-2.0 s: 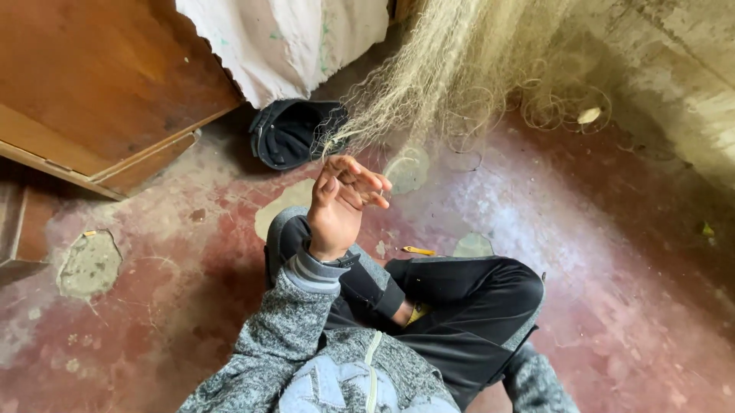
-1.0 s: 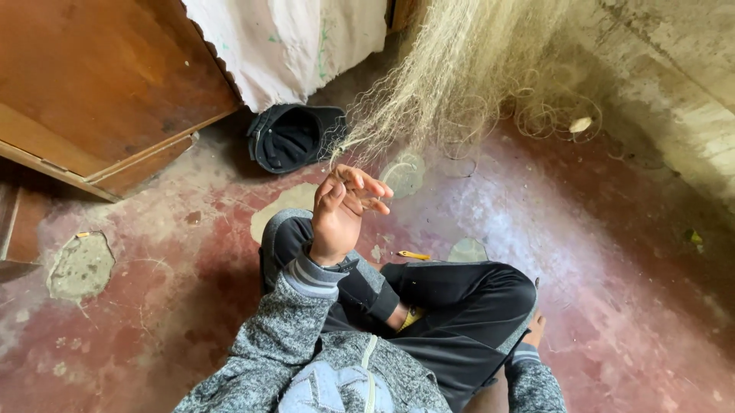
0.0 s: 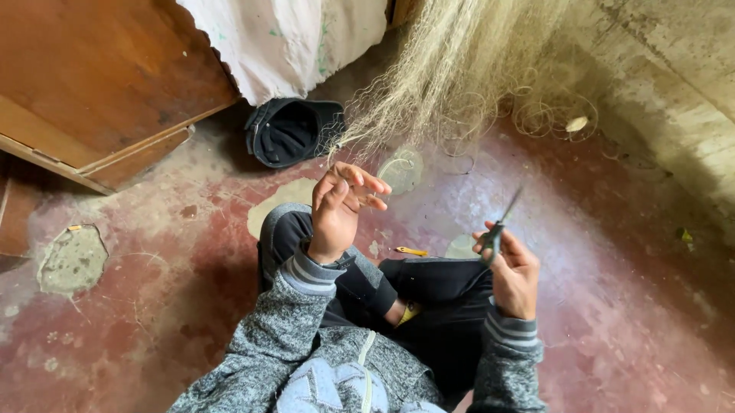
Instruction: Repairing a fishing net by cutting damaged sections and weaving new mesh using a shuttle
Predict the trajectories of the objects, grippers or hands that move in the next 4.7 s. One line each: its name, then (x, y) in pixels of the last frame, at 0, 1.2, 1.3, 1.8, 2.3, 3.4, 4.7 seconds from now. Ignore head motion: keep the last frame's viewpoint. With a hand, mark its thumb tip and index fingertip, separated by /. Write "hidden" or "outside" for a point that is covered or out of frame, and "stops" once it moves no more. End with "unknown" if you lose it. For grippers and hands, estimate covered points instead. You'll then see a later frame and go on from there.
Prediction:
black-handled scissors: (498, 227) (439, 173) (439, 173) (439, 185) (441, 183) (465, 201) (538, 328)
left hand: (338, 182)/(356, 185) (344, 193)/(358, 193) (344, 194)/(358, 194) (340, 194)/(355, 193) (340, 197)/(355, 195) (334, 195)/(351, 193) (315, 182)/(346, 182)
right hand: (486, 253)/(492, 224) (452, 202)/(458, 175) (453, 203)/(458, 177) (450, 216)/(459, 188) (449, 213)/(461, 185) (480, 233)/(486, 207) (403, 239)/(407, 239)

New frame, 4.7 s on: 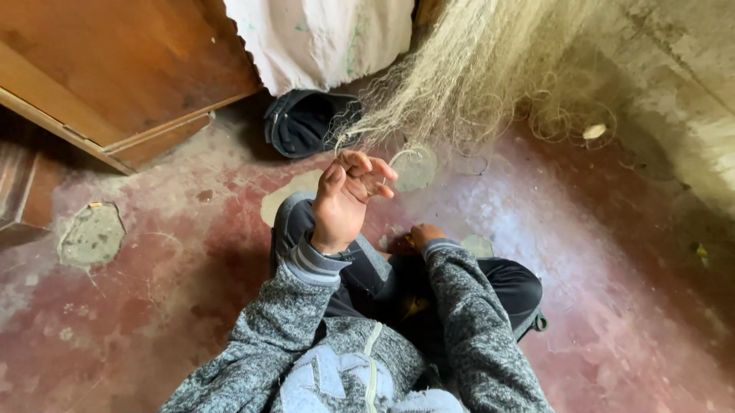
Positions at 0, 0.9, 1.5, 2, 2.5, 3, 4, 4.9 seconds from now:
orange netting shuttle: hidden (490, 205) (486, 152) (480, 161) (515, 141) (527, 148) (533, 155) (540, 157)
pale fishing net: (457, 69) (470, 86) (476, 88) (478, 89) (473, 90) (478, 88) (484, 95) (489, 99)
left hand: (336, 167)/(365, 170) (370, 177)/(392, 184) (374, 183)/(396, 188) (375, 183)/(397, 191) (384, 176)/(395, 187) (397, 161)/(392, 183) (401, 148)/(393, 176) (405, 169)/(399, 195)
right hand: (412, 238)/(416, 238) (479, 211)/(475, 203) (453, 144)/(452, 125) (449, 159)/(440, 148) (480, 135)/(478, 130) (495, 141)/(492, 136) (500, 148)/(498, 143) (505, 149)/(507, 141)

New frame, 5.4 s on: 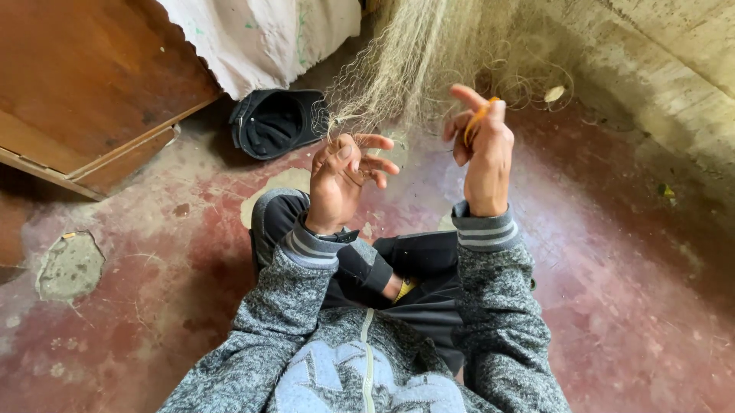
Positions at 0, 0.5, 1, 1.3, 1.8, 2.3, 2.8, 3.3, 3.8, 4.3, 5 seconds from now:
black-handled scissors: (525, 280) (525, 280) (525, 280) hidden hidden hidden hidden hidden hidden (545, 230) (395, 142)
orange netting shuttle: (475, 122) (437, 145) (410, 153) (402, 132) (480, 157) hidden hidden hidden hidden (548, 242) (422, 160)
pale fishing net: (423, 63) (419, 64) (414, 67) (409, 65) (405, 64) (404, 57) (405, 37) (409, 23) (403, 15) (402, 19) (383, 24)
left hand: (349, 147)/(352, 172) (338, 147)/(347, 171) (336, 153)/(345, 173) (332, 155)/(343, 175) (317, 151)/(333, 170) (318, 145)/(334, 163) (317, 135)/(332, 153) (314, 113)/(330, 131) (306, 109)/(325, 128) (303, 119)/(324, 136) (294, 134)/(316, 148)
right hand: (500, 107)/(457, 88) (445, 159)/(444, 134) (412, 156)/(405, 148) (405, 134)/(399, 128) (469, 156)/(466, 151) (507, 264)/(510, 264) (485, 294)/(490, 292) (503, 336)/(510, 333) (488, 325)/(497, 321) (533, 241)/(545, 229) (404, 174)/(400, 147)

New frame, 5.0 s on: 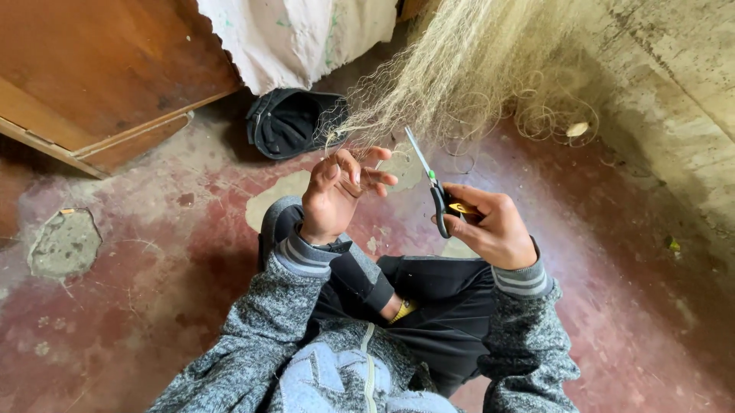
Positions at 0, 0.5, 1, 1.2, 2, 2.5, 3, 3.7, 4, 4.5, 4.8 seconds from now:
black-handled scissors: (433, 181) (437, 181) (437, 178) (438, 183) (427, 203) (426, 205) (434, 202) (427, 199) (427, 199) (430, 205) (428, 205)
orange netting shuttle: (462, 209) (466, 210) (467, 208) (467, 210) (456, 227) (456, 229) (461, 226) (452, 220) (453, 220) (457, 229) (454, 228)
pale fishing net: (450, 69) (456, 69) (456, 69) (456, 70) (461, 78) (461, 79) (463, 77) (461, 79) (462, 79) (459, 79) (465, 82)
left hand: (336, 168)/(355, 184) (342, 174)/(360, 190) (340, 177)/(361, 193) (339, 178)/(360, 192) (337, 183)/(359, 197) (336, 186)/(360, 200) (337, 187)/(359, 201) (333, 189)/(358, 201) stops
right hand: (441, 221)/(439, 190) (444, 222)/(441, 194) (445, 218)/(440, 192) (443, 224)/(439, 199) (439, 243)/(430, 218) (441, 246)/(431, 219) (443, 239)/(441, 208) (437, 228)/(438, 200) (438, 228)/(438, 202) (441, 235)/(443, 208) (439, 239)/(441, 209)

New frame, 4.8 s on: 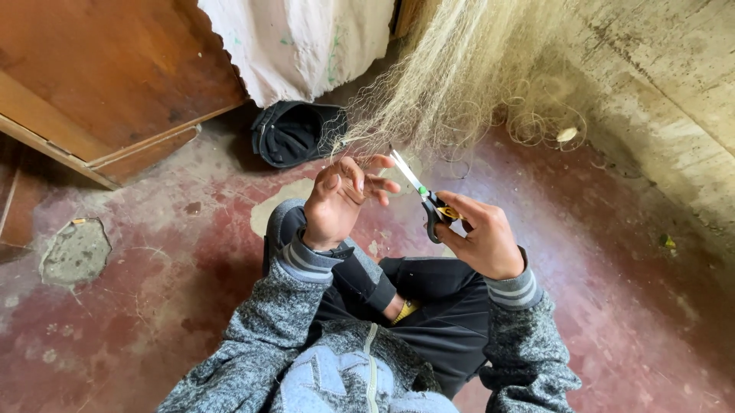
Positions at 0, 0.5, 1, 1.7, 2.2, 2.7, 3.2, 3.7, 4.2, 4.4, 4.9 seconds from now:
black-handled scissors: (424, 194) (424, 191) (422, 193) (422, 192) (424, 190) (427, 191) (478, 193) (409, 232) stops
orange netting shuttle: (449, 213) (447, 210) (445, 211) (444, 211) (446, 209) (450, 214) (483, 227) (471, 193) (462, 165) (476, 139) (516, 168)
pale fishing net: (450, 73) (449, 72) (447, 72) (446, 72) (446, 71) (446, 72) (445, 76) (458, 68) (471, 55) (481, 53) (487, 61)
left hand: (337, 178)/(358, 191) (333, 180)/(357, 193) (331, 182)/(355, 195) (329, 183)/(353, 195) (337, 188)/(356, 197) (340, 191)/(357, 198) (320, 171)/(345, 187) (328, 158)/(349, 178) (366, 139)/(384, 140) (393, 133)/(409, 126) (444, 117)/(451, 122)
right hand: (436, 225)/(436, 196) (434, 216)/(436, 192) (433, 217)/(436, 192) (433, 216)/(434, 191) (435, 213)/(437, 189) (444, 213)/(442, 190) (457, 229)/(462, 204) (422, 240)/(424, 236) (466, 148)/(448, 133) (462, 133)/(451, 117) (496, 157)/(493, 156)

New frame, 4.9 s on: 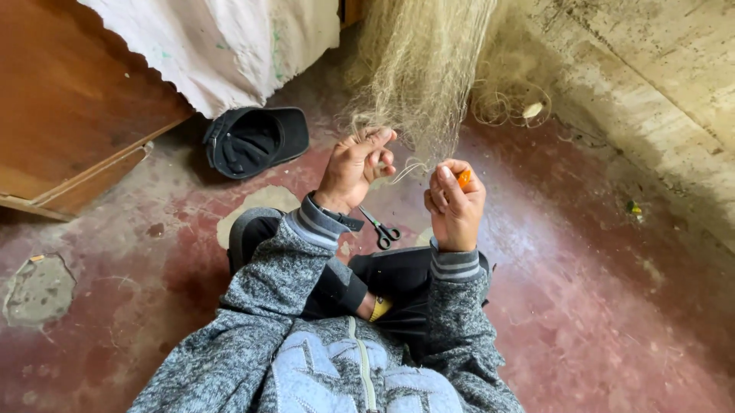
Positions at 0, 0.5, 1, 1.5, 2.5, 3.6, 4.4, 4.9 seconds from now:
orange netting shuttle: (463, 178) (450, 178) (457, 186) (455, 194) (457, 193) (453, 195) (446, 198) (449, 199)
pale fishing net: (423, 69) (390, 72) (405, 85) (412, 99) stops
left hand: (386, 130)/(395, 133) (330, 118)/(335, 128) (347, 140)/(339, 142) (385, 160)/(387, 150) (366, 148)/(373, 147) (368, 158)/(376, 161) (337, 150)/(365, 164) (333, 150)/(364, 166)
right hand: (442, 169)/(440, 166) (429, 168)/(429, 165) (435, 180)/(440, 172) (435, 187)/(441, 175) (437, 186)/(445, 172) (434, 189)/(440, 174) stops

